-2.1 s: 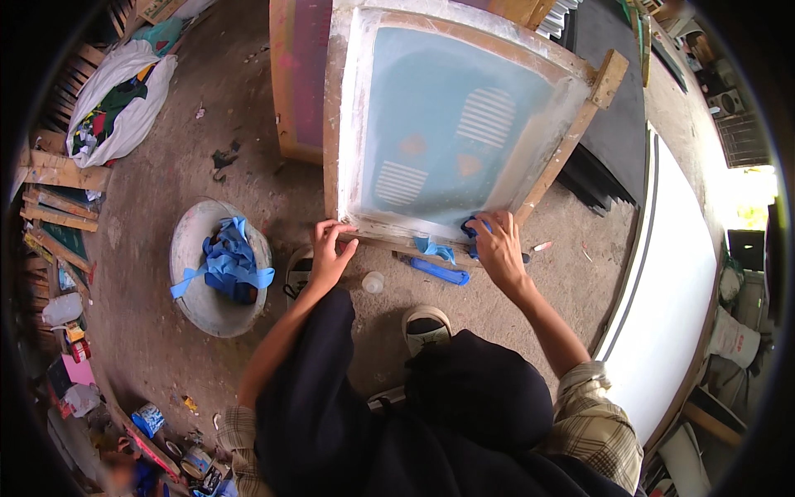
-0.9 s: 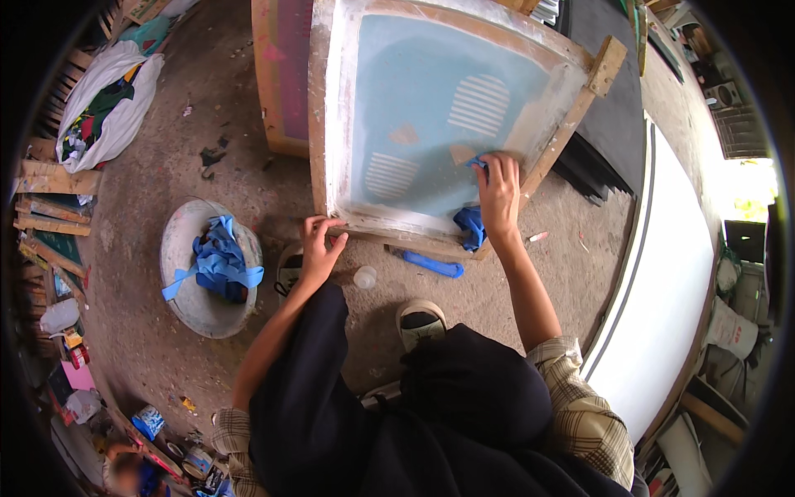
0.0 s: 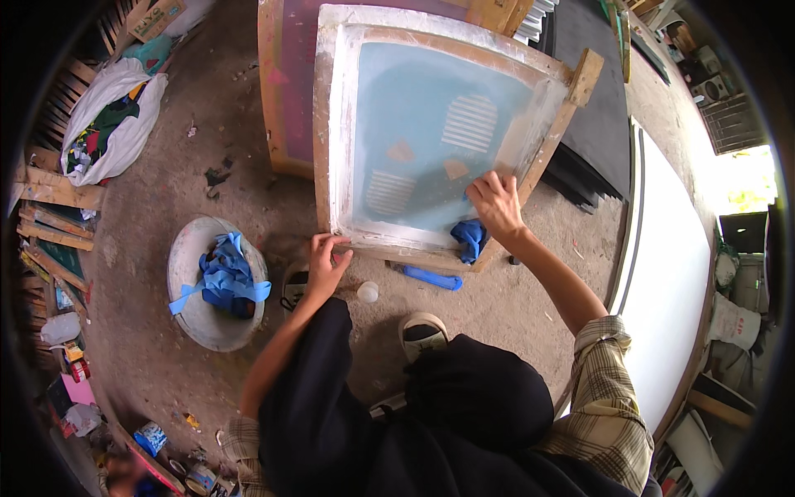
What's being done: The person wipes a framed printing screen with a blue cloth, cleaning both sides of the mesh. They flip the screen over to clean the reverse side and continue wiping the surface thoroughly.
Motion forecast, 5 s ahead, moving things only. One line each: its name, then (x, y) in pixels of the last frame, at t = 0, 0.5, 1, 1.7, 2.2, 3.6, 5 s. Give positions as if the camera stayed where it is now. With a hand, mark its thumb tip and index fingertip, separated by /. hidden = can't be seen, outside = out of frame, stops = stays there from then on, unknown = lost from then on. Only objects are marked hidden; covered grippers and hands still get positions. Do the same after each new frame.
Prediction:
wood-framed printing screen with teal mesh: (431, 137) (430, 139) (424, 141) (421, 140) (421, 140) (624, 56) hidden
blue wiping cloth: (470, 239) (470, 239) (470, 239) (449, 257) (446, 284) (409, 302) (409, 302)
left hand: (350, 253)/(345, 241) (348, 255)/(340, 236) (344, 253)/(339, 236) (316, 244)/(313, 229) (364, 302)/(364, 283) outside (592, 474)/(616, 397)
right hand: (487, 195)/(472, 188) (483, 198)/(472, 190) (488, 192)/(478, 182) (455, 257)/(452, 247) (450, 274)/(445, 271) (685, 214)/(694, 210) unknown

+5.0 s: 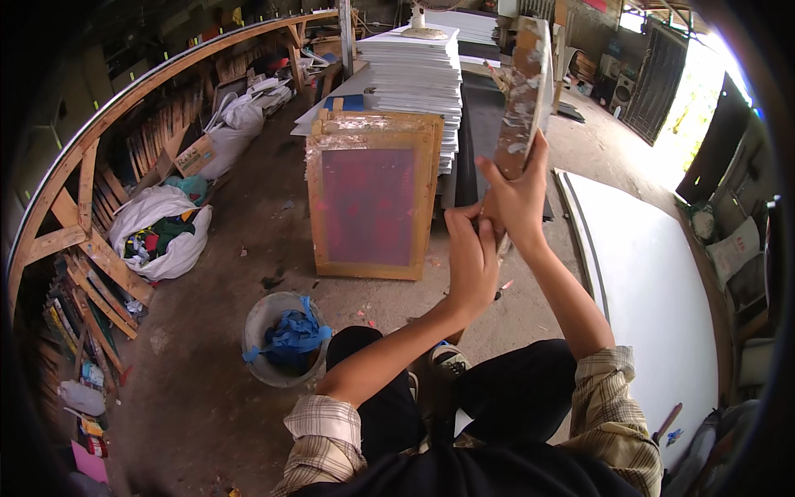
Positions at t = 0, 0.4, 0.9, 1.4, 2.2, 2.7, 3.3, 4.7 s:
wood-framed printing screen with teal mesh: (522, 118) (552, 181) (486, 180) (436, 213) (410, 231) (415, 233) (413, 228) (422, 224)
blue wiping cloth: (432, 339) (432, 339) (432, 339) (432, 339) (432, 339) (432, 339) (430, 326) (469, 240)
left hand: (488, 221)/(480, 207) (446, 182)/(447, 180) (411, 193)/(403, 197) (382, 237)/(360, 234) (369, 260)/(342, 247) (384, 281)/(365, 251) (382, 290)/(371, 271) (462, 234)/(459, 231)
right hand: (479, 155)/(525, 127) (606, 189)/(620, 154) (589, 152)/(577, 142) (506, 182)/(505, 188) (464, 209)/(473, 201) (456, 305)/(453, 297) (433, 328)/(434, 308) (466, 235)/(467, 232)

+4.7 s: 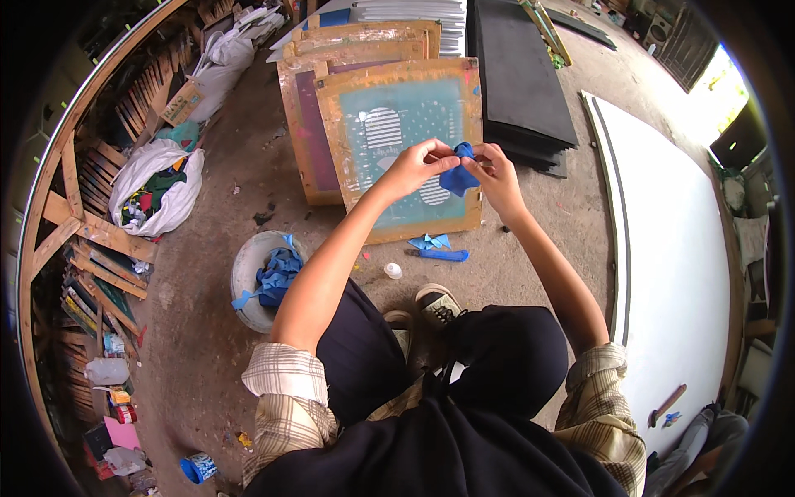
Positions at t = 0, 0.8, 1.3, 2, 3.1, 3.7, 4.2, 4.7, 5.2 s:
wood-framed printing screen with teal mesh: (404, 149) (401, 145) (401, 143) (407, 142) (399, 146) (396, 132) (395, 133) (405, 142) (408, 149)
blue wiping cloth: (458, 173) (458, 75) (360, 106) (364, 71) (344, 82) (357, 80) (369, 65) (373, 80) (387, 114)
left hand: (454, 163)/(452, 158) (353, 176)/(331, 170) (330, 174)/(335, 165) (325, 175)/(344, 167) (308, 183)/(339, 171) (333, 91)/(321, 81) (329, 88)/(322, 78) (347, 170)/(335, 156) (348, 189)/(336, 177)
right hand: (461, 162)/(463, 159) (460, 80)/(474, 65) (362, 130)/(357, 102) (364, 98)/(354, 75) (358, 109)/(338, 91) (366, 107)/(345, 90) (369, 92)/(358, 68) (386, 115)/(363, 102) (405, 139)/(383, 127)

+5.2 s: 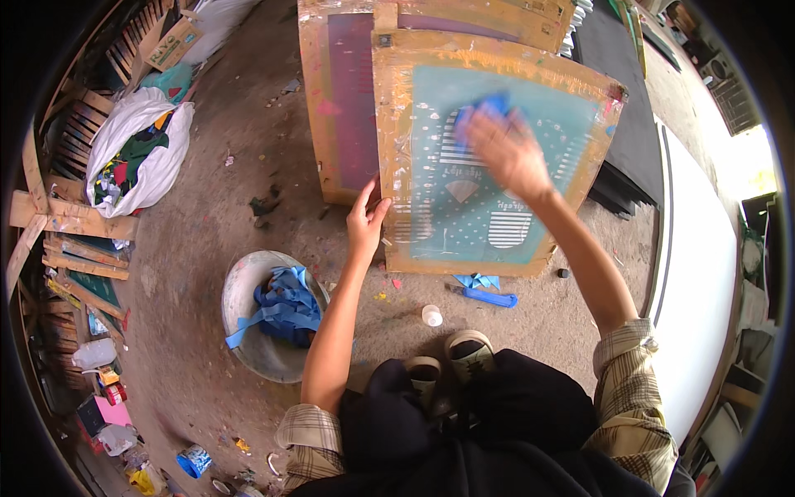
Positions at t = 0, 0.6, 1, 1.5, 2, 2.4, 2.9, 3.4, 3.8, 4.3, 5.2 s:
blue wiping cloth: (484, 118) (561, 114) (514, 213) (517, 241) (535, 214) (564, 153) (604, 101) (528, 112) (443, 102) (435, 253) (415, 206)
left hand: (392, 199)/(376, 176) (399, 223)/(376, 189) (396, 225)/(371, 192) (389, 226)/(363, 194) (389, 225)/(362, 195) (389, 225)/(363, 195) (394, 227)/(367, 198) (403, 225)/(375, 194) (401, 223)/(377, 193) (400, 226)/(380, 194) (381, 225)/(385, 216)
right hand: (489, 150)/(466, 129) (526, 148)/(526, 119) (505, 234)/(499, 211) (494, 262)/(502, 232) (519, 228)/(527, 202) (543, 181)/(551, 153) (559, 125)/(587, 100) (507, 141)/(506, 113) (441, 131)/(424, 98) (443, 272)/(419, 260) (421, 241)/(394, 221)

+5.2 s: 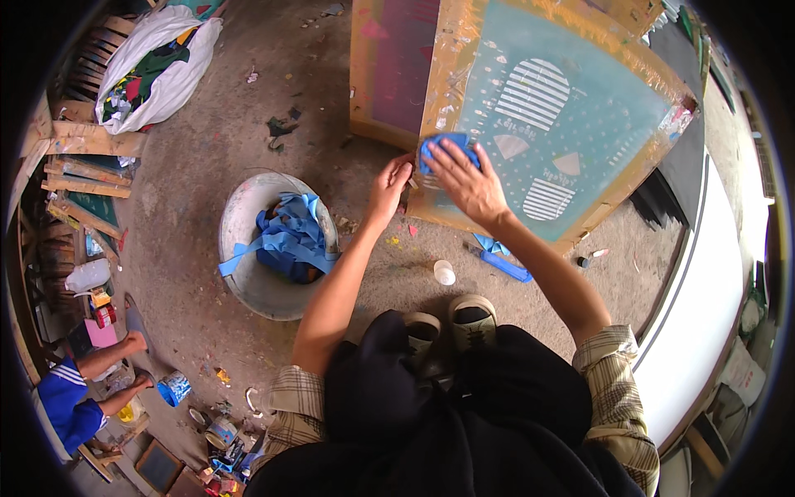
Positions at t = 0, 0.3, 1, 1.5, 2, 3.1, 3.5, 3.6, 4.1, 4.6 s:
blue wiping cloth: (447, 152) (445, 213) (436, 192) (464, 202) (447, 224) (462, 230) (508, 211) (506, 234) (532, 229) (574, 165)
small whitish tape scrap: (412, 183) (414, 180) (407, 182) (410, 190) (382, 204) (406, 198) stops
left hand: (405, 164)/(411, 156) (421, 183)/(410, 177) (409, 182)/(402, 185) (410, 191)/(405, 192) (387, 211)/(378, 205) (403, 198)/(394, 194) (401, 198)/(391, 194) (401, 199)/(391, 195) (404, 196)/(396, 194) (406, 197)/(399, 197)
right hand: (446, 190)/(421, 163) (457, 229)/(432, 215) (448, 218)/(424, 199) (468, 224)/(447, 202) (462, 239)/(435, 228) (473, 246)/(455, 231) (500, 240)/(501, 210) (498, 255)/(498, 228) (503, 247)/(526, 224) (522, 178)/(563, 160)

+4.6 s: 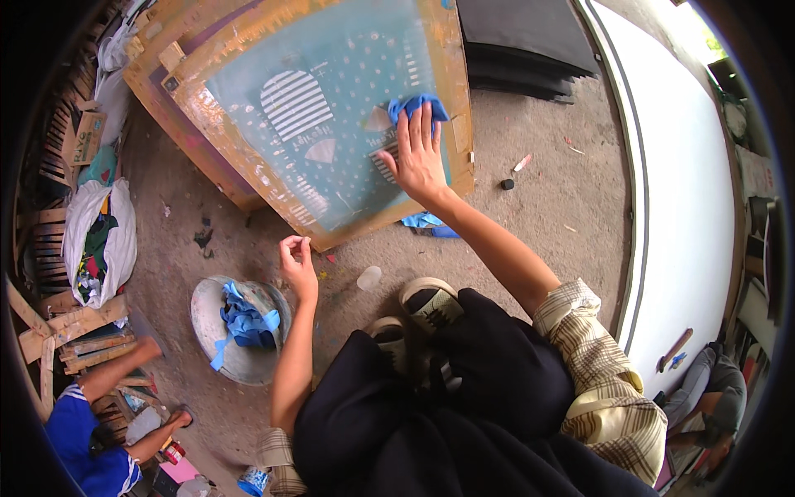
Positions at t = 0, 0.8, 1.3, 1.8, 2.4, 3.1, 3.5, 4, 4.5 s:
blue wiping cloth: (417, 111) (417, 86) (440, 34) (405, 62) (367, 199) (302, 260) (277, 308) (343, 259) (371, 254)
small whitish tape scrap: (304, 240) (309, 239) (312, 238) (313, 242) (321, 233) hidden hidden hidden hidden
left hand: (305, 238)/(300, 240) (313, 242)/(307, 243) (313, 244)/(310, 238) (310, 245)/(308, 240) (322, 237)/(313, 233) (284, 267)/(274, 225) (274, 283)/(265, 270) (347, 256)/(342, 243) (344, 249)/(342, 236)
right hand: (380, 157)/(403, 115) (388, 134)/(405, 88) (374, 74)/(417, 29) (389, 107)/(382, 71) (383, 205)/(366, 202) (308, 249)/(303, 235) (370, 236)/(359, 214) (392, 230)/(388, 229) (391, 207)/(386, 214)

